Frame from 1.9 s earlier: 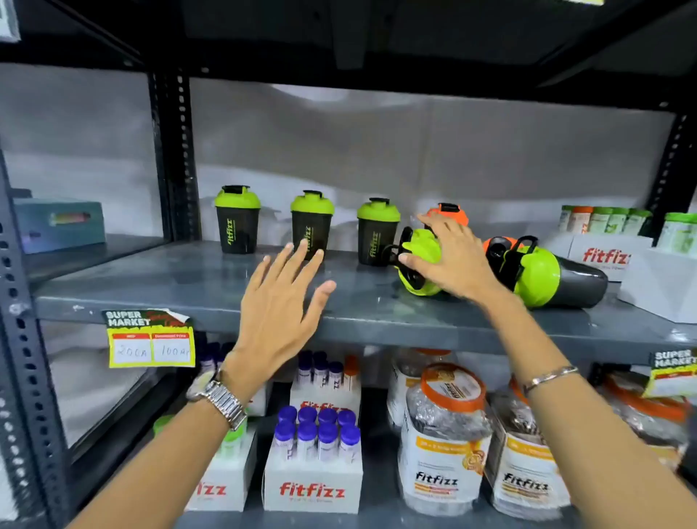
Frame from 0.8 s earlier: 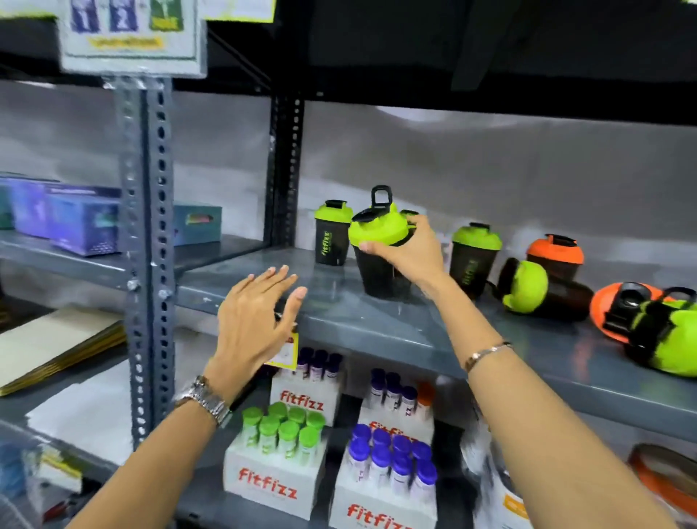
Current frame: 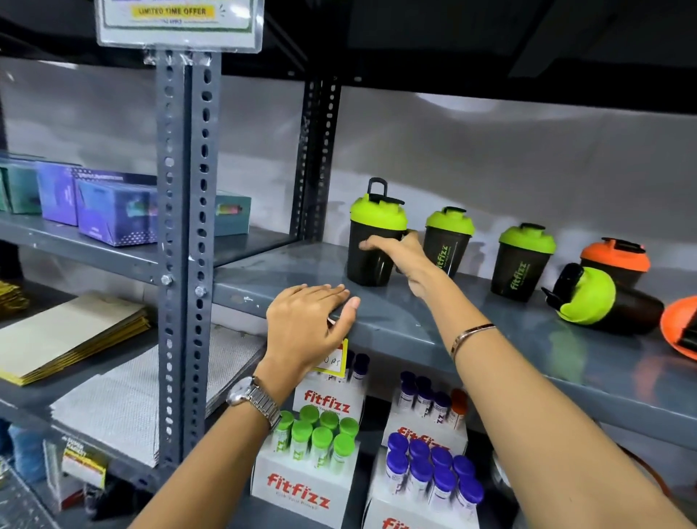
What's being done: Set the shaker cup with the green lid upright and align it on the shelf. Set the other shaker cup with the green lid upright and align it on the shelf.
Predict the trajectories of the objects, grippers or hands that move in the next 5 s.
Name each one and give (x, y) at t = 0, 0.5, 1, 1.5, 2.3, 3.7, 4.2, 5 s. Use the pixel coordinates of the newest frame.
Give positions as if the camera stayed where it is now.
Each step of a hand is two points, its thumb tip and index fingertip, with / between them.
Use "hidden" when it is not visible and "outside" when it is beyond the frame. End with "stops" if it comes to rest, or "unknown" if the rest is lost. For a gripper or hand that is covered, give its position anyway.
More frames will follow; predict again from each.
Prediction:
black shaker cup with green lid: outside outside outside outside outside outside (624, 298) (479, 267)
left hand: (350, 293)/(346, 297) (351, 294)/(347, 295) (350, 293)/(346, 296) (350, 295)/(346, 298) (447, 305)/(433, 284) (591, 383)/(553, 357) (503, 340)/(469, 319) (452, 341)/(429, 323)
right hand: (359, 243)/(399, 235) (348, 253)/(395, 242) (354, 256)/(391, 246) (346, 267)/(378, 254) (481, 278)/(506, 235) outside (551, 279)/(614, 252) (469, 223)/(511, 243)

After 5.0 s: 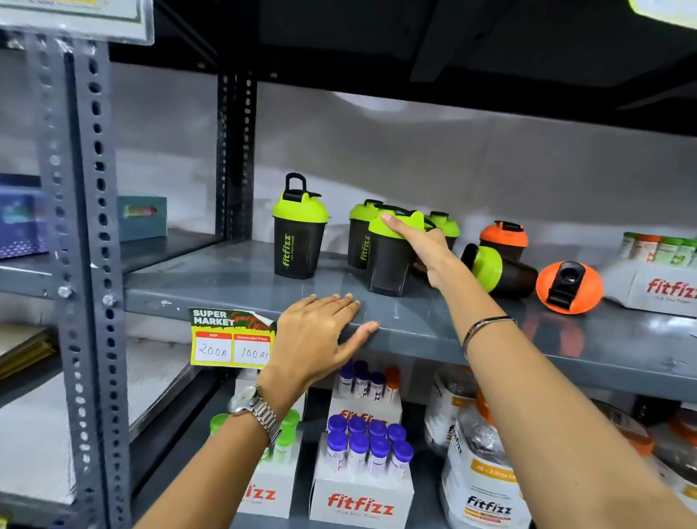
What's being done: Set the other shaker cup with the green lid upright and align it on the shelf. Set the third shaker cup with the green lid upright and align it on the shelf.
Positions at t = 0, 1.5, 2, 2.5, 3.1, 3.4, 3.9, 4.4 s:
black shaker cup with green lid: (393, 253) (380, 248) stops
black shaker cup with green lid: (503, 274) (503, 274) (503, 274) (503, 274) (501, 273) (487, 261) (458, 262) (458, 262)
left hand: (370, 320)/(352, 307) (370, 320)/(352, 306) (368, 316)/(353, 303) (481, 338)/(462, 314) (486, 341)/(462, 326) (484, 342)/(459, 324) (459, 336)/(436, 322) (458, 336)/(435, 320)
right hand: (380, 213)/(421, 230) (364, 270)/(407, 251) (389, 276)/(421, 245) (494, 285)/(513, 237) (481, 295)/(487, 242) (462, 267)/(492, 229) (448, 243)/(475, 237) (435, 268)/(486, 252)

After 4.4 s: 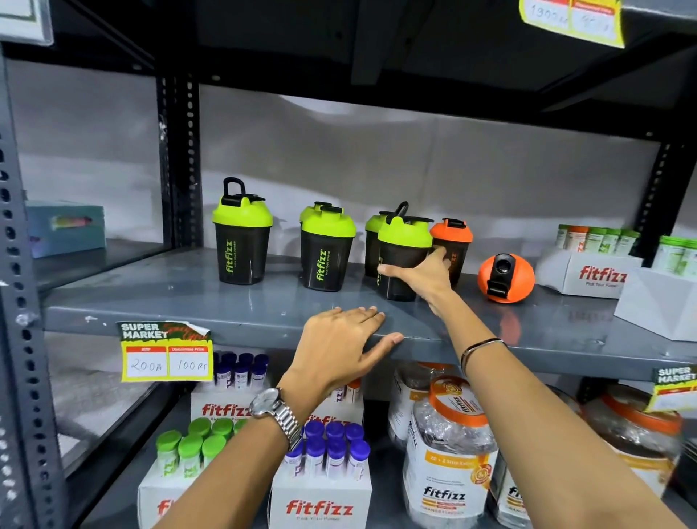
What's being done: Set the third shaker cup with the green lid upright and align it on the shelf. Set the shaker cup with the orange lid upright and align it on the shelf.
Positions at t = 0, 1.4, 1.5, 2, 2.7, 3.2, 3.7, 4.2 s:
black shaker cup with orange lid: (505, 278) (505, 278) (505, 278) (505, 278) (505, 275) (479, 261) (472, 267) (472, 267)
left hand: (396, 332)/(378, 318) (396, 331)/(378, 319) (395, 331)/(378, 319) (456, 335)/(436, 316) (473, 344)/(454, 330) stops
right hand: (379, 266)/(430, 249) (379, 278)/(404, 267) (377, 280)/(401, 269) (457, 266)/(479, 226) (493, 297)/(491, 246) (460, 242)/(490, 224) (463, 233)/(487, 237) (449, 275)/(488, 262)

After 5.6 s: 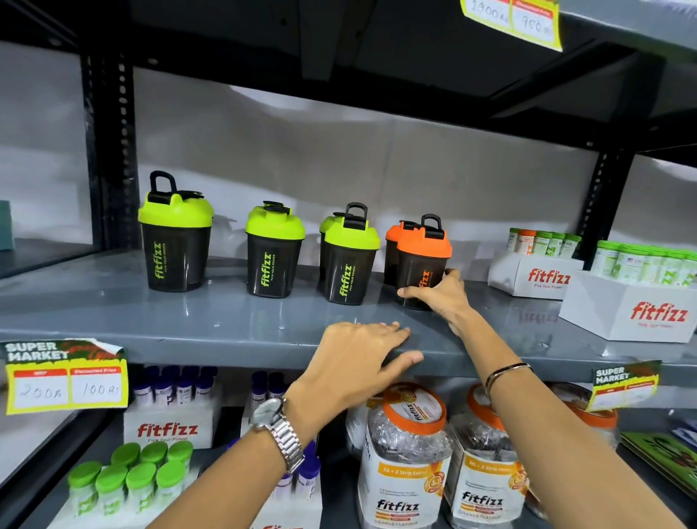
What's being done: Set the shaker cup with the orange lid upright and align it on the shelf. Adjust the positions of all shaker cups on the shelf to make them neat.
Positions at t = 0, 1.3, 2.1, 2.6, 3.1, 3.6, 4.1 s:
black shaker cup with green lid: (175, 243) (175, 243) (176, 242) (167, 240) (158, 239) stops
left hand: (425, 351)/(414, 329) (368, 288)/(320, 266) (206, 268)/(107, 235) (194, 265)/(135, 242) (182, 266)/(131, 242) (184, 266)/(134, 240) (183, 266)/(126, 237)
right hand: (396, 293)/(440, 276) (399, 294)/(436, 282) (238, 282)/(297, 262) (237, 276)/(298, 258) (232, 276)/(288, 260) stops

